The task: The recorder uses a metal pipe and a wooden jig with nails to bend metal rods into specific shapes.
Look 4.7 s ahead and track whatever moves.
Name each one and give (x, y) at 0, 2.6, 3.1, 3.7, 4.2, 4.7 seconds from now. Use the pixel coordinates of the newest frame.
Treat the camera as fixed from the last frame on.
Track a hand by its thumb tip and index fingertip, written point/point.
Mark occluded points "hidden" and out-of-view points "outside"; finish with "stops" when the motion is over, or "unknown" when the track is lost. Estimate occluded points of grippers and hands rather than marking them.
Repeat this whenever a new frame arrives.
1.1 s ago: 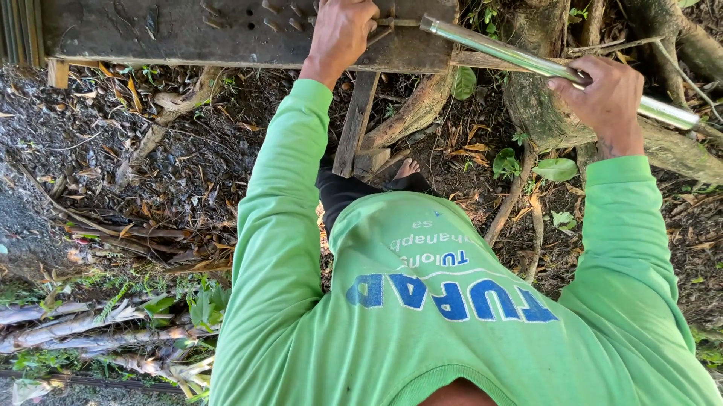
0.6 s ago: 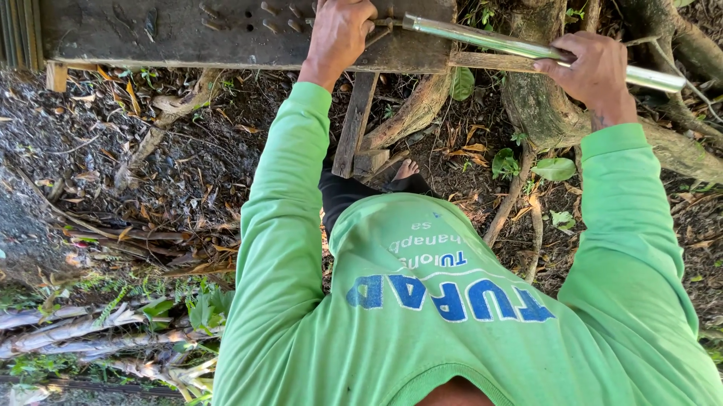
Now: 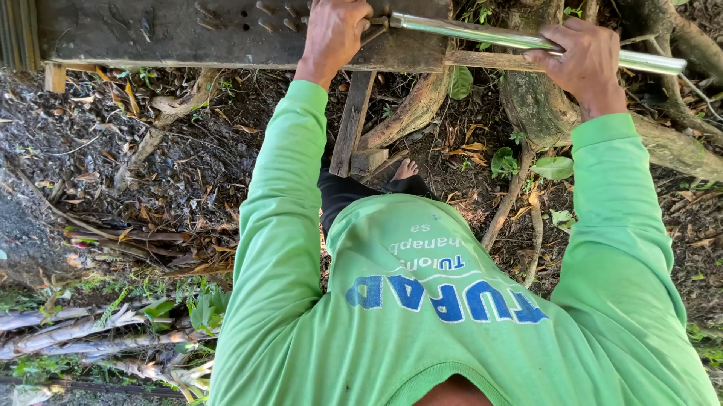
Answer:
shiny metal pipe: (538, 43) hidden hidden (513, 143) (519, 98) (455, 115)
short bent metal rod: (378, 20) hidden hidden hidden outside outside

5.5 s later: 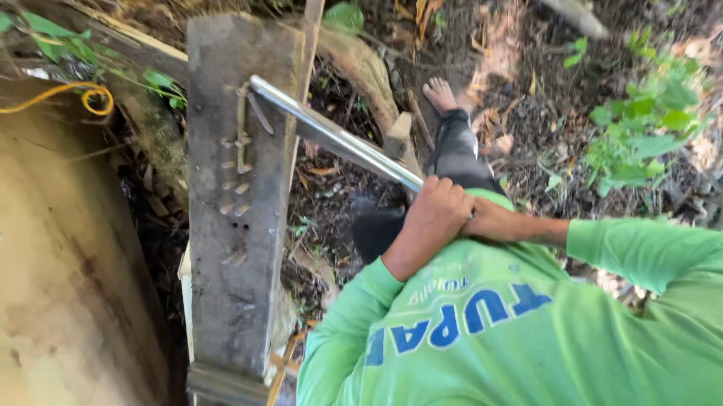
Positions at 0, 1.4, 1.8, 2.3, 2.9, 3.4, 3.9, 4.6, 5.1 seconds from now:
shiny metal pipe: (356, 147) (313, 220) (317, 254) (371, 267) (361, 283) (363, 275) (369, 271) (378, 264) (390, 255)
short bent metal rod: (242, 124) (242, 124) (242, 124) (242, 124) (270, 204) (253, 236) (223, 177) hidden hidden
left hand: (464, 207)/(461, 207) (351, 212)/(356, 200) (317, 248)/(325, 239) (394, 267)/(400, 267) (384, 276)/(390, 273) (389, 269)/(394, 271) (391, 265)/(394, 266) (404, 258)/(407, 262) (412, 251)/(418, 259)
right hand: (460, 229)/(458, 223) (456, 206)/(451, 198) (356, 153)/(347, 142) (280, 105)/(272, 103) (264, 223)/(261, 225) (270, 248)/(268, 251) (247, 198)/(252, 203) unknown

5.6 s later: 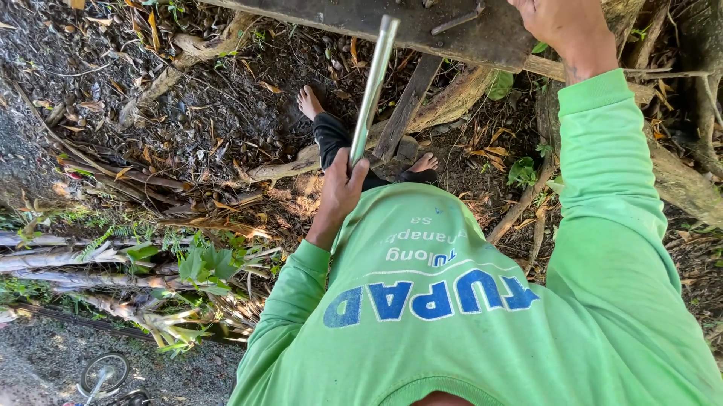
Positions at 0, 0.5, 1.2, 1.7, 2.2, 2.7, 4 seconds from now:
shiny metal pipe: (361, 130) (391, 93) (373, 106) (387, 106) (388, 43) (581, 98) (610, 131)
short bent metal rod: hidden (475, 4) outside (469, 11) (481, 5) (468, 6) (460, 11)
left hand: (366, 160)/(359, 164) (381, 124)/(366, 129) (369, 147)/(363, 155) (376, 149)/(369, 149) (405, 133)/(414, 128) (422, 17)/(410, 29) (419, 17)/(407, 21)
right hand: outside/(528, 2) (506, 9)/(509, 3) (502, 11)/(504, 1) (500, 28)/(503, 16) (452, 135)/(459, 98) (550, 169)/(560, 169) (630, 172)/(650, 184)

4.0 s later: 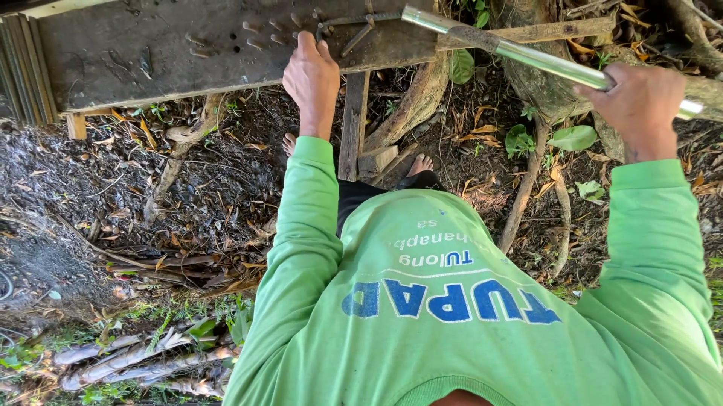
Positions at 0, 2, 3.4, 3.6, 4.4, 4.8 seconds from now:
shiny metal pipe: (550, 63) (571, 140) (457, 157) (451, 163) (433, 168) (417, 176)
short bent metal rod: (356, 19) hidden (378, 43) (431, 33) stops
left hand: (322, 40)/(313, 47) (357, 21)/(353, 21) (360, 62)/(350, 68) (494, 181)/(491, 172) (477, 296)/(462, 274) (428, 297)/(425, 275)
right hand: (587, 94)/(613, 98) (578, 155)/(585, 165) (494, 238)/(498, 240) (495, 244)/(497, 250) (434, 287)/(425, 292) (403, 272)/(400, 271)

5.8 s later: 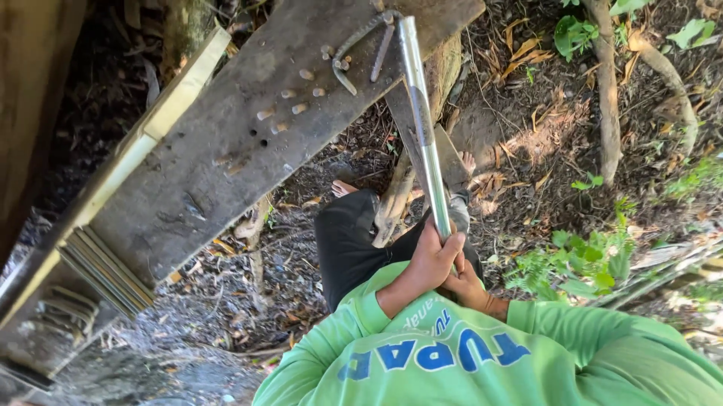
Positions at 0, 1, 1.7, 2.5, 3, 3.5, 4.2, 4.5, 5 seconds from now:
shiny metal pipe: (428, 147) (452, 165) (444, 161) (463, 159) (461, 162) (477, 143) (421, 181) (362, 229) (255, 289)
left hand: (461, 236)/(452, 233) (502, 247)/(491, 243) (499, 246)/(490, 224) (497, 252)/(487, 244) (495, 253)/(485, 222) (503, 257)/(495, 254) (474, 235)/(466, 232) (387, 289)/(360, 264) (295, 343)/(281, 320)
right hand: (439, 278)/(435, 259) (484, 276)/(490, 281) (479, 277)/(488, 280) (473, 286)/(479, 291) (470, 285)/(474, 289) (464, 283)/(463, 282) (490, 253)/(485, 267) (440, 233)/(437, 243) (205, 242)/(217, 234)

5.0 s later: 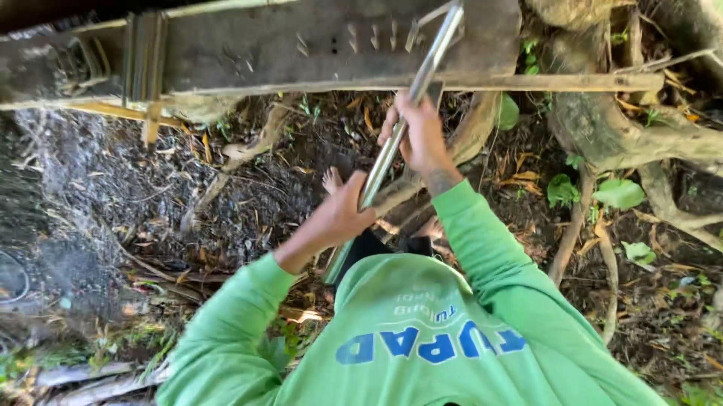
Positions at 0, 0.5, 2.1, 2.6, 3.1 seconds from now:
shiny metal pipe: (393, 141) (373, 123) (319, 118) (308, 117) (278, 200)
short bent metal rod: (432, 15) outside (428, 26) hidden hidden
left hand: (379, 204)/(373, 184) (367, 190)/(363, 185) (337, 180)/(333, 179) (327, 179)/(314, 171) (304, 237)/(300, 239)
right hand: (411, 77)/(407, 84) (415, 41)/outside (441, 43)/(431, 62) outside/(303, 11) (160, 103)/(162, 92)

